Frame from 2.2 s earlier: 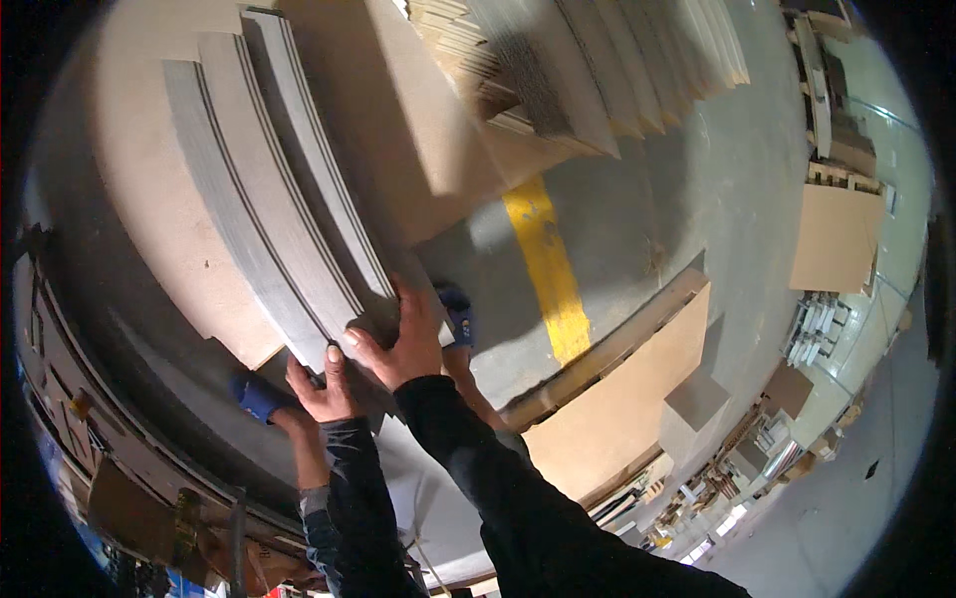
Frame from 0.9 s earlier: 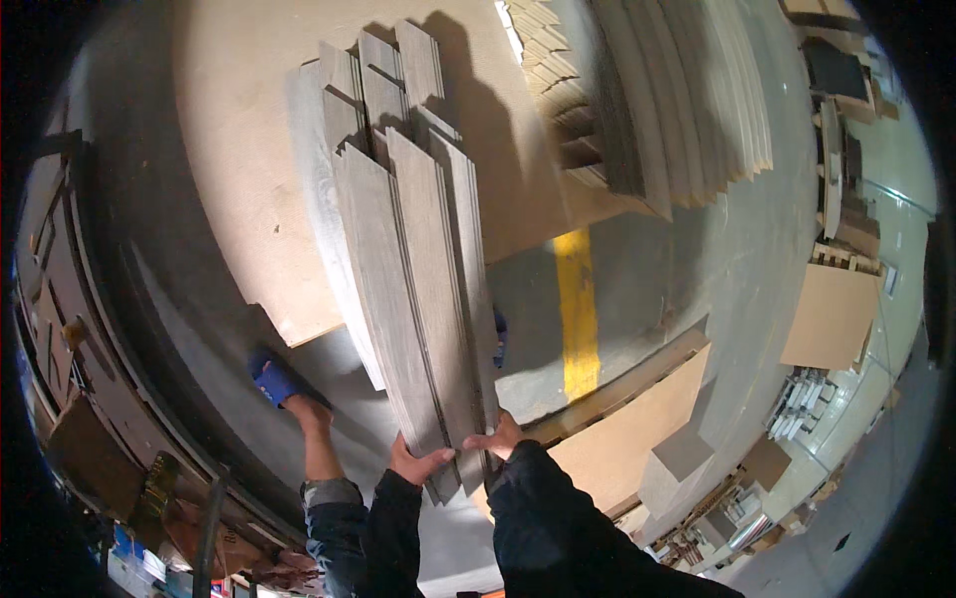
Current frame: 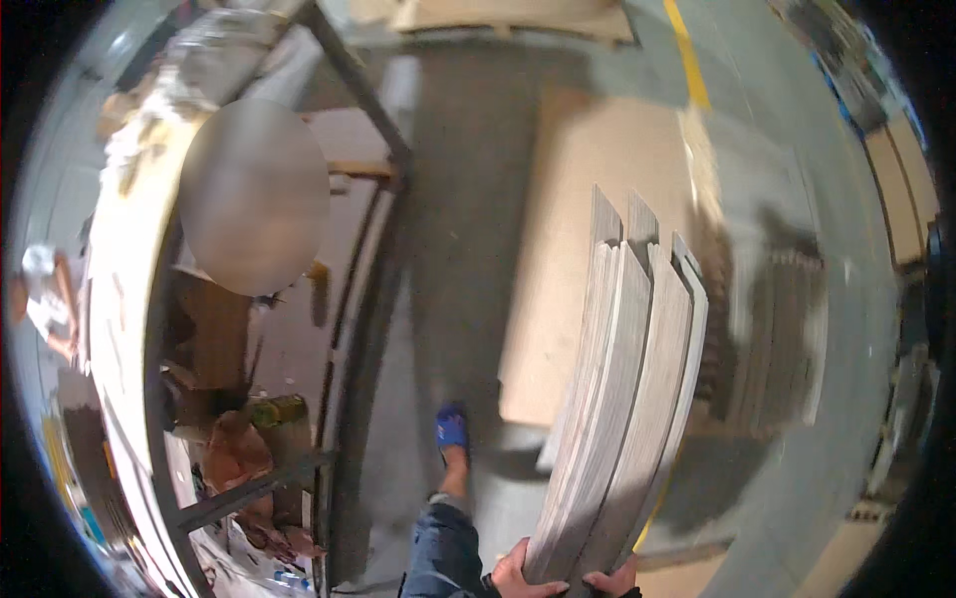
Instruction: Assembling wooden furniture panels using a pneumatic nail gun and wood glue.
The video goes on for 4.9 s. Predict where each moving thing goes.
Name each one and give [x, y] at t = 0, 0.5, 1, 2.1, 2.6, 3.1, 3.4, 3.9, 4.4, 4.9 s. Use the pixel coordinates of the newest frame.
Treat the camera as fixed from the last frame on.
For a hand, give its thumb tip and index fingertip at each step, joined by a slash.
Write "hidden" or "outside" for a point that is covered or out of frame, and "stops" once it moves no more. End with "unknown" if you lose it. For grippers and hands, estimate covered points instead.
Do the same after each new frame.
large bundle of mitered wood strips: [627, 396] [184, 241] [45, 209] [133, 133] [122, 116] [122, 116] [122, 116] hidden hidden hidden
flat bundle of mitered wood strips: [629, 323] [629, 323] [629, 323] [629, 323] [629, 323] [629, 323] [629, 323] [629, 323] [618, 375] [613, 391]
left hand: [560, 578]/[544, 535] [277, 575]/[252, 490] [68, 352]/[90, 312] [150, 147]/[154, 156] [126, 178]/[134, 170] [221, 340]/[215, 281] [225, 319]/[222, 273] [495, 477]/[494, 447] [589, 444]/[560, 423] [575, 465]/[546, 446]
right hand: [591, 572]/[609, 532] [377, 523]/[468, 417] [80, 305]/[120, 258] [156, 130]/[182, 110] [155, 28]/[176, 8] [549, 558]/[568, 552] outside [634, 499]/[648, 481] [605, 439]/[628, 435] [590, 461]/[616, 455]

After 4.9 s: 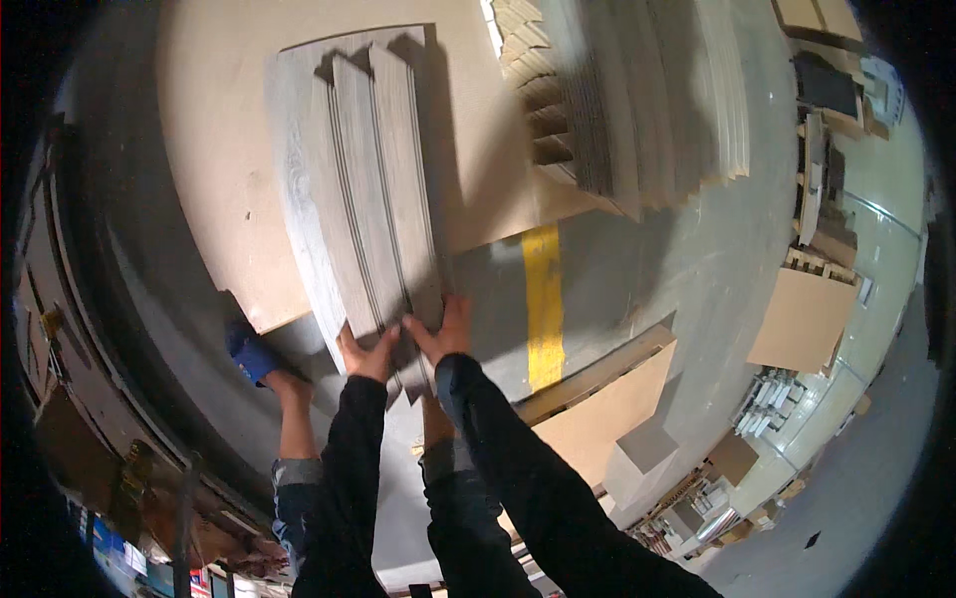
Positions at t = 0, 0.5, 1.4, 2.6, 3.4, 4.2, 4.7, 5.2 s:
flat bundle of mitered wood strips: [381, 202] [374, 286] [482, 224] [634, 122] [634, 122] hidden hidden hidden
stack of gray wood panels: [306, 202] [306, 202] [306, 202] [306, 202] [299, 336] hidden hidden hidden
left hand: [393, 333]/[345, 322] [390, 400]/[367, 376] [431, 449]/[390, 372] [291, 323]/[277, 322] [282, 505]/[258, 474] unknown
right hand: [408, 321]/[446, 291] [427, 375]/[438, 357] [464, 438]/[476, 374] [610, 286]/[599, 283] [457, 402]/[454, 397] unknown

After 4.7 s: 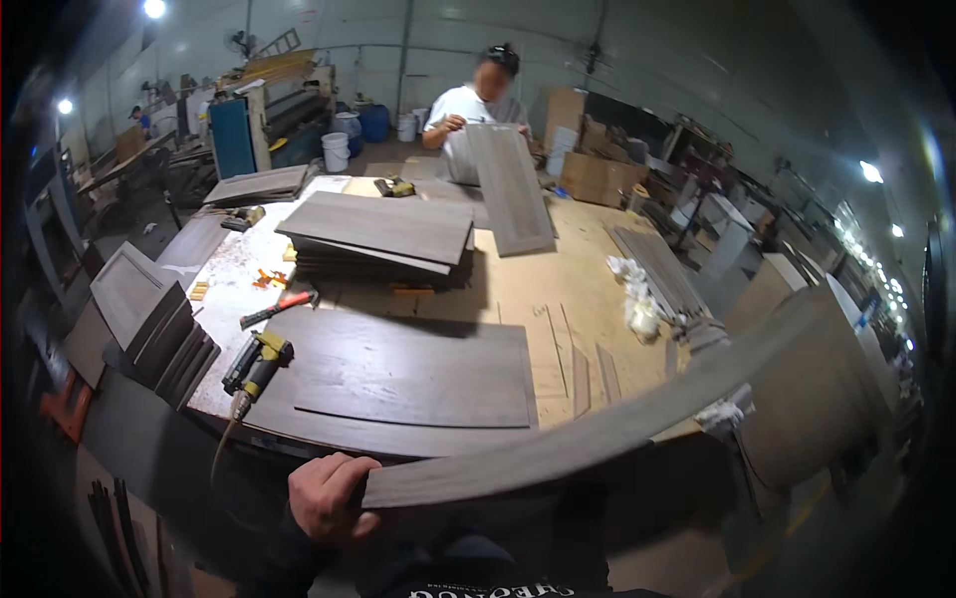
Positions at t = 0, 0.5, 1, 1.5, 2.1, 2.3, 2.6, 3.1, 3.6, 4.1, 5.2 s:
stack of gray wood panels: [620, 426] [426, 312] [381, 254] [363, 238] [377, 220] [381, 218] [382, 221] [385, 226] [379, 219] [406, 211] [406, 211]
left hand: [387, 504]/[375, 469] [328, 339]/[313, 351] [300, 253]/[293, 244] [275, 268]/[277, 263] [304, 222]/[292, 214] [316, 212]/[311, 205] [295, 228]/[298, 222] [275, 237]/[278, 232] [275, 219]/[274, 224] [322, 293]/[322, 291] [438, 405]/[428, 387]
right hand: [620, 432]/[605, 423] [500, 321]/[481, 320] [437, 273]/[424, 268] [448, 279]/[461, 296] [463, 270]/[485, 267] [469, 270]/[485, 266] [482, 272]/[493, 268] [480, 255]/[487, 251] [465, 235]/[476, 236] [559, 373]/[591, 378] [558, 408]/[581, 400]

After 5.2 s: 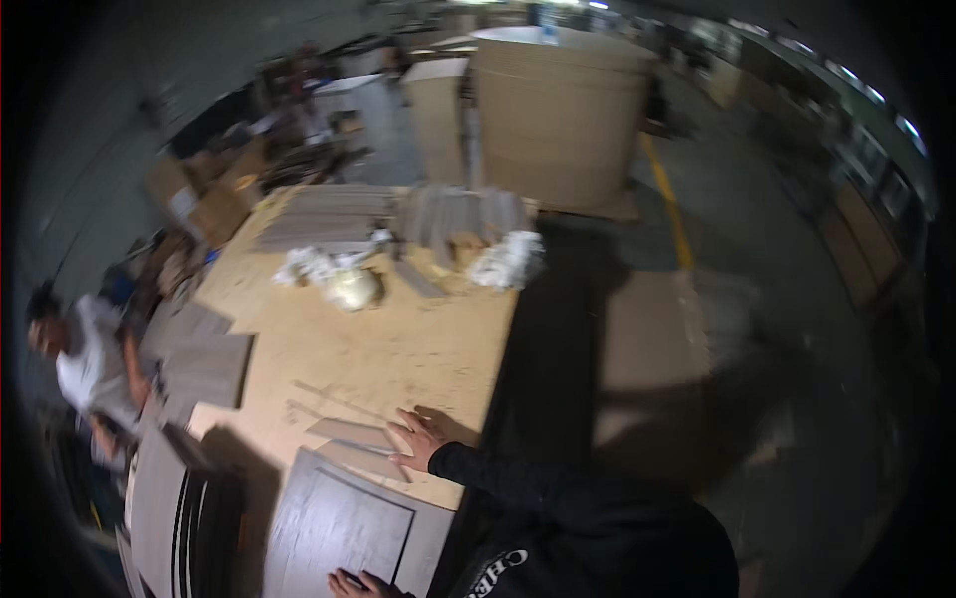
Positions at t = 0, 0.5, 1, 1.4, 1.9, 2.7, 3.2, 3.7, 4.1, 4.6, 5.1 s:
narrow stack of mitered wood strips: hidden hidden hidden [751, 392] [754, 385] [744, 380] [616, 314] [490, 282] [425, 301] [400, 364] [498, 341]
yellow utility knife: [241, 537] [241, 537] [241, 537] [241, 537] [241, 537] [241, 537] [241, 537] [241, 537] [241, 537] [241, 537] [240, 507]
left hand: [361, 575]/[341, 574] [343, 559]/[327, 561] [511, 507]/[494, 495] [696, 454]/[691, 437] [710, 433]/[697, 430] [696, 484]/[675, 470] [618, 458]/[572, 440] [522, 414]/[476, 408] [331, 560]/[317, 582] [270, 540]/[256, 546] [278, 519]/[274, 526]
right hand: [396, 458]/[396, 424] [599, 510]/[607, 496] [664, 537]/[670, 535] [703, 548]/[702, 549] [692, 592]/[688, 595] [734, 413]/[704, 418] [635, 316]/[590, 331] [510, 272]/[477, 289] [437, 268]/[410, 289] [418, 317]/[396, 325] [507, 304]/[482, 302]

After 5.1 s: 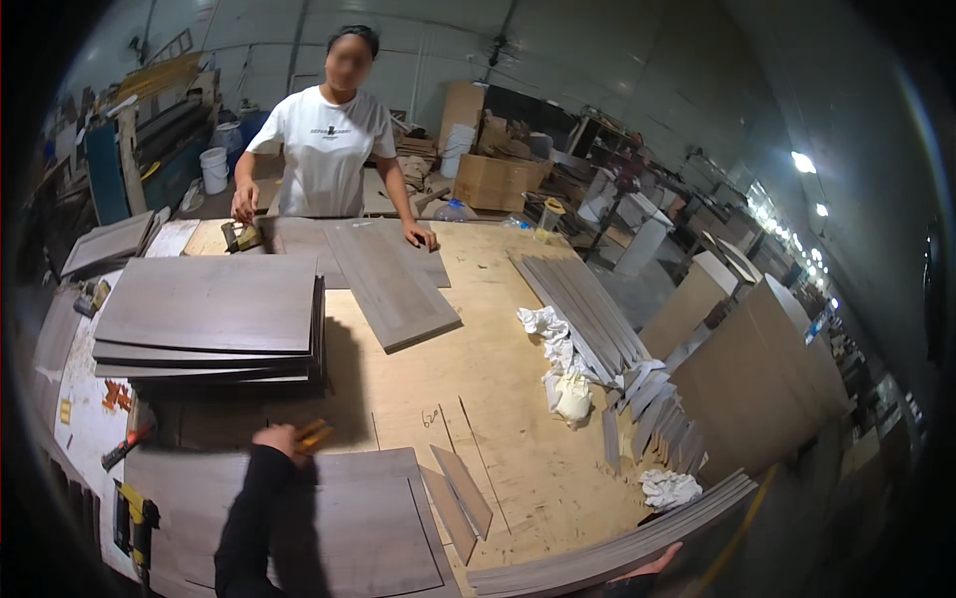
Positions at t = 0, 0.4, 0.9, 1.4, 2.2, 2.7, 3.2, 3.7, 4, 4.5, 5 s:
narrow stack of mitered wood strips: [635, 550] [609, 552] [615, 451] [624, 454] [585, 411] [564, 402] [587, 405] [661, 368] [618, 336] [583, 331] [586, 347]
long mitered wood strip: hidden hidden hidden [512, 414] [506, 435] stops
long mitered wood strip: hidden hidden hidden hidden hidden [547, 396] [511, 439] [479, 418] [471, 411] [473, 406] [478, 427]
yellow utility knife: [312, 437] [329, 223] stops
left hand: [297, 445]/[283, 440] [415, 447]/[391, 422] [542, 570]/[534, 536] [505, 479]/[485, 465] [489, 515]/[470, 504] [579, 485]/[566, 470] [548, 472]/[540, 467] [540, 466]/[521, 443] stops
right hand: [681, 542]/[661, 521] [665, 543]/[644, 521] [610, 468]/[575, 470] [625, 451]/[597, 454] [582, 410]/[554, 424] [554, 425]/[530, 437] [584, 432]/[578, 422] [671, 363]/[647, 364] [613, 341]/[624, 330] [583, 341]/[599, 326] [598, 353]/[610, 347]

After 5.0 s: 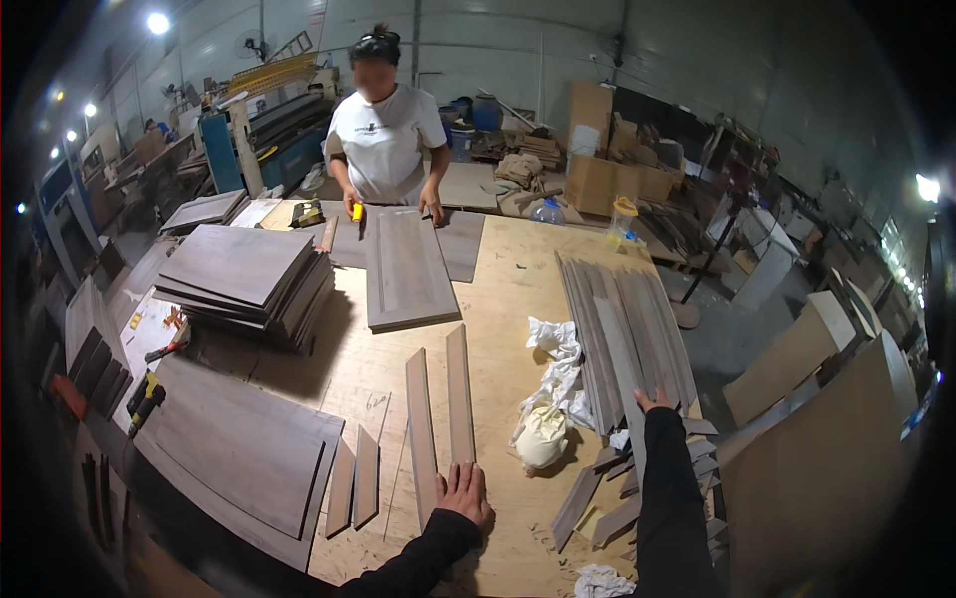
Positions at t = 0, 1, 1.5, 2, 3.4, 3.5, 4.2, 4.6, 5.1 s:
narrow stack of mitered wood strips: [627, 381] [638, 403] stops
long mitered wood strip: [421, 441] [407, 480] [406, 485] [403, 461] stops
long mitered wood strip: [452, 429] [435, 478] [436, 491] [424, 475] stops
plastic bag of white glue: [542, 437] [542, 437] [542, 437] [541, 425] [380, 522] [378, 517] [398, 406] [413, 375] [416, 373]
short mitered wood piece: [341, 487] [341, 487] [341, 487] [355, 471] [372, 480] stops
short mitered wood piece: [366, 477] [366, 477] [366, 477] [382, 468] [402, 465] stops
right hand: [635, 393]/[661, 388] [441, 570]/[431, 537] [433, 584]/[424, 553] [537, 430]/[568, 414] [435, 478]/[453, 452] [432, 476]/[451, 447] [429, 476]/[445, 448] stops

